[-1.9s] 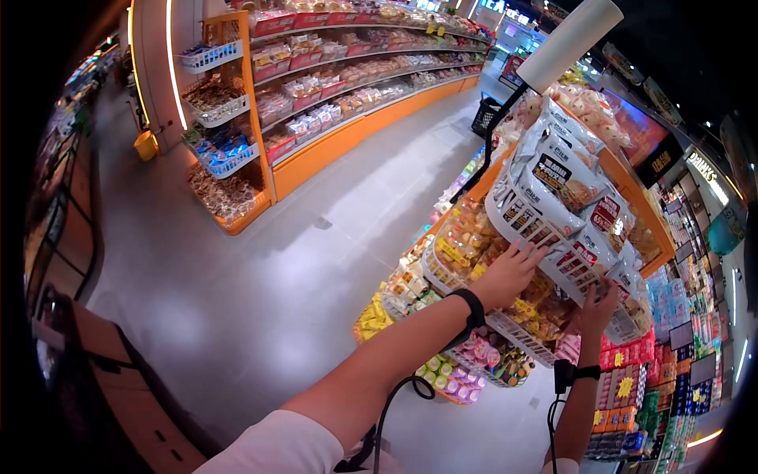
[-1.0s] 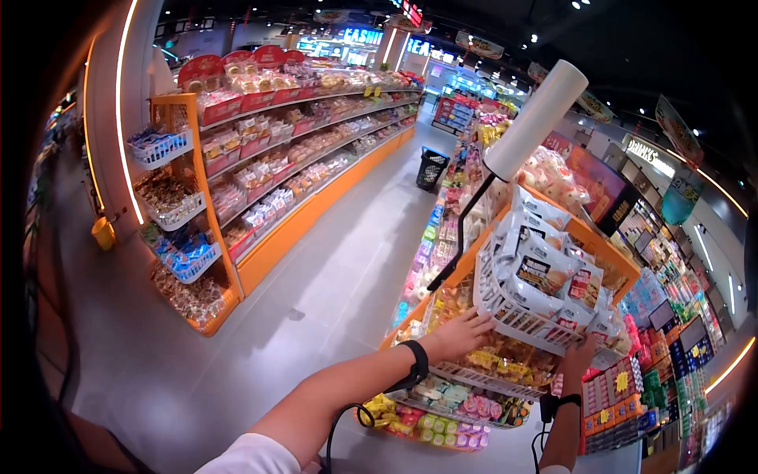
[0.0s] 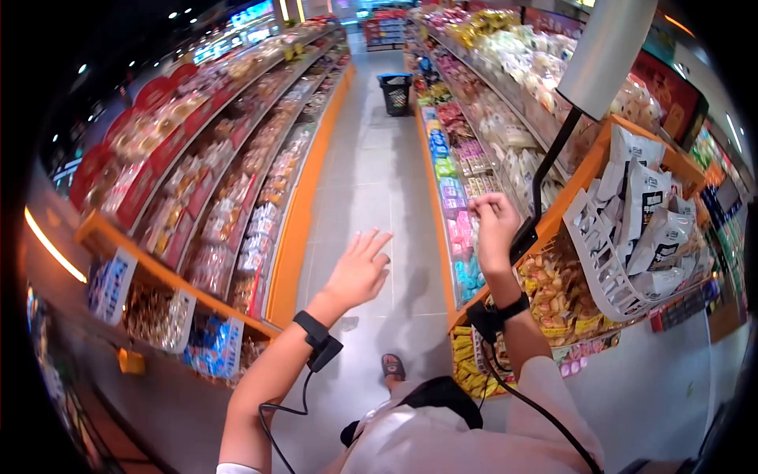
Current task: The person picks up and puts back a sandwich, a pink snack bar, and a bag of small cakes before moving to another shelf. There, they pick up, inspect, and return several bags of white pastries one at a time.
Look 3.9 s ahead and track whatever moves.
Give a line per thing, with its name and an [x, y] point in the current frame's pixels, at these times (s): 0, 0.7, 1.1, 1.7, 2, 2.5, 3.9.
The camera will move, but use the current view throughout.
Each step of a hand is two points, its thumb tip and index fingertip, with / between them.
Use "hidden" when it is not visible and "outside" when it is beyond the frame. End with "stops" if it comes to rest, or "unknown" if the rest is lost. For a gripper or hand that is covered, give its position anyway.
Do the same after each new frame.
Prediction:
left hand: [384, 272]/[384, 263] [413, 149]/[414, 144] [425, 103]/[427, 99] [439, 85]/[441, 81] [446, 52]/[447, 36] [465, 46]/[468, 36] [472, 26]/[471, 18]
right hand: [481, 201]/[477, 201] [504, 97]/[503, 82] [505, 84]/[508, 71] [468, 66]/[469, 65] [456, 41]/[457, 37] [480, 43]/[489, 37] [488, 42]/[495, 42]

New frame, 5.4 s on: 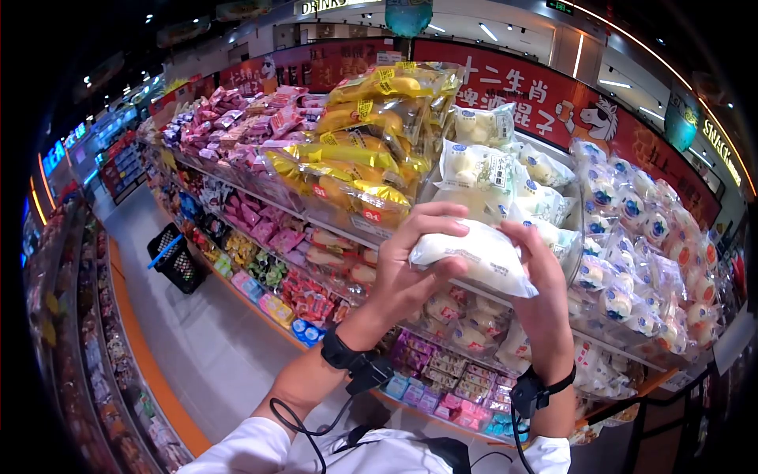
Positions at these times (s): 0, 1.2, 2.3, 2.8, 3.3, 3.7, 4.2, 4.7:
white pastry bag: [474, 256] [463, 248] [480, 196] [458, 220] [497, 172] [506, 199] [501, 181] [478, 218]
left hand: [467, 274]/[462, 227] [442, 243]/[434, 217] [498, 271]/[505, 258] [465, 252]/[470, 218] [462, 254]/[434, 195] [466, 215]/[469, 184] [453, 197]/[494, 158] [471, 234]/[499, 199]
right hand: [531, 234]/[506, 224] [504, 277]/[496, 228] [503, 209]/[521, 166] [487, 239]/[460, 191] [506, 190]/[536, 123] [510, 218]/[555, 149] [515, 202]/[533, 171] [477, 240]/[494, 212]

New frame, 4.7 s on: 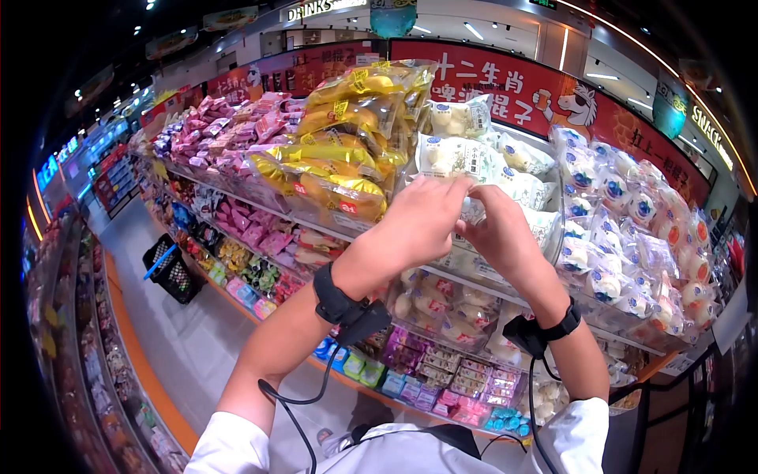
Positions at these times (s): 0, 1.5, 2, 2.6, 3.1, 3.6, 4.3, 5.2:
white pastry bag: [456, 207] [455, 225] stops
left hand: [446, 220]/[471, 184] [449, 181]/[462, 144] [447, 186]/[466, 156] [470, 179]/[471, 156] [453, 196]/[473, 174] [446, 198]/[469, 178] [451, 195]/[472, 177] [478, 176]/[470, 154]
right hand: [453, 227]/[469, 198] [502, 191]/[479, 151] [533, 210]/[525, 191] [503, 176]/[498, 159] [480, 168]/[475, 154] [463, 172]/[459, 163] [471, 168]/[477, 172] [473, 151]/[472, 140]

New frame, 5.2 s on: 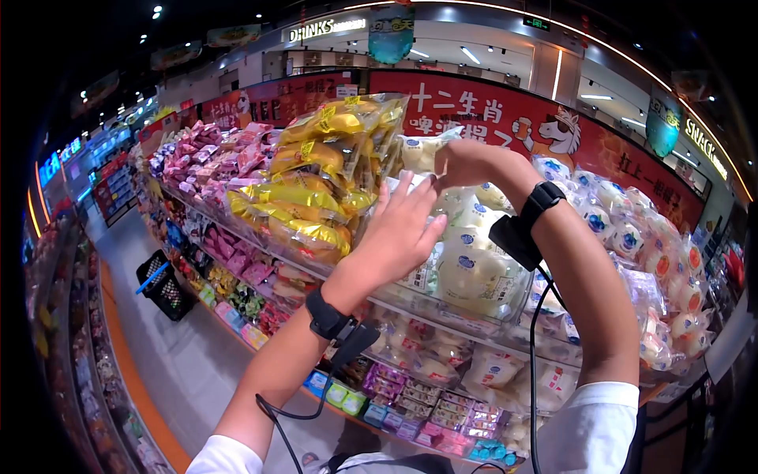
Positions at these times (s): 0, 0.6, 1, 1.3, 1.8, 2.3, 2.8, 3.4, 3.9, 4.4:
white pastry bag: [426, 152] [426, 152] [426, 152] [429, 152] [484, 167] [498, 170] [490, 182] [502, 197] [494, 195] [494, 195]
left hand: [439, 220]/[434, 195] [444, 225]/[442, 203] [454, 212]/[445, 194] [451, 215]/[443, 200] [456, 215]/[445, 198] [459, 204]/[446, 193] [463, 184]/[463, 167] [480, 201]/[480, 191] [441, 167]/[450, 162] [445, 166]/[434, 167]
right hand: [442, 189]/[443, 176] [461, 176]/[458, 169] [459, 186]/[460, 175] [444, 161]/[440, 121] [500, 190]/[516, 164] [523, 199]/[530, 169] [512, 213]/[521, 187] [525, 206]/[524, 184] [496, 189]/[496, 179] [488, 180]/[490, 176]

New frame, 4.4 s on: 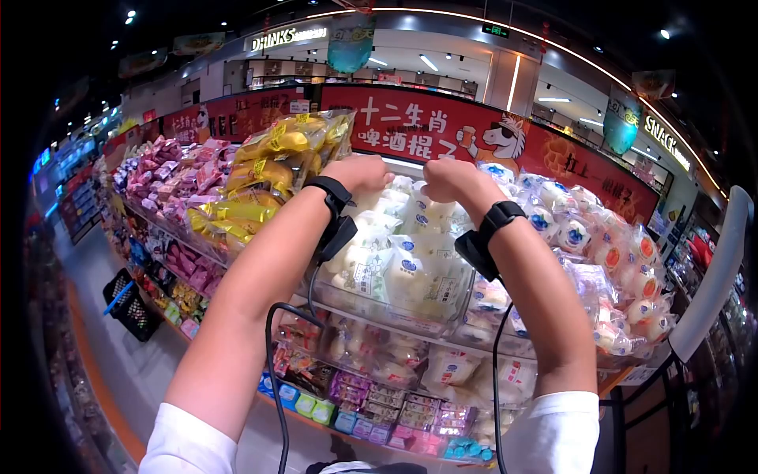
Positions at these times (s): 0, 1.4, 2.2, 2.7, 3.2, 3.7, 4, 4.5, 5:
left hand: [390, 177]/[380, 179] [402, 265]/[395, 255] [419, 296]/[403, 256] [406, 237]/[407, 216] [409, 234]/[407, 230] [398, 210]/[419, 205] [400, 216]/[405, 207] [411, 227]/[413, 211] [417, 234]/[408, 198]
right hand: [430, 189]/[433, 185] [435, 301]/[439, 264] [443, 255]/[452, 247] [443, 237]/[447, 232] [457, 237]/[454, 236] [453, 233]/[447, 224] [450, 237]/[447, 224] [433, 231]/[442, 224] [450, 221]/[445, 209]

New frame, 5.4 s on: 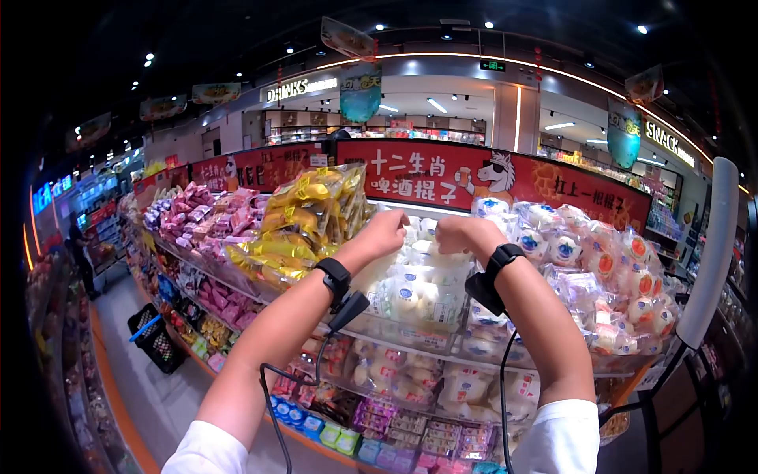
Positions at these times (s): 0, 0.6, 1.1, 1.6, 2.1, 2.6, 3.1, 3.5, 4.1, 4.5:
left hand: [405, 231]/[405, 223] [397, 246]/[408, 230] [405, 235]/[414, 231] [403, 240]/[417, 230] [407, 241]/[406, 227] [409, 242]/[402, 227] [426, 290]/[419, 259] [441, 305]/[435, 270] [497, 316]/[500, 299] [494, 316]/[502, 304]
right hand: [450, 249]/[447, 243] [439, 238]/[437, 227] [447, 241]/[445, 222] [451, 236]/[449, 223] [453, 235]/[448, 224] [426, 232]/[431, 225] [518, 222]/[513, 214] [522, 312]/[532, 285] [535, 342]/[554, 316] [524, 339]/[541, 317]

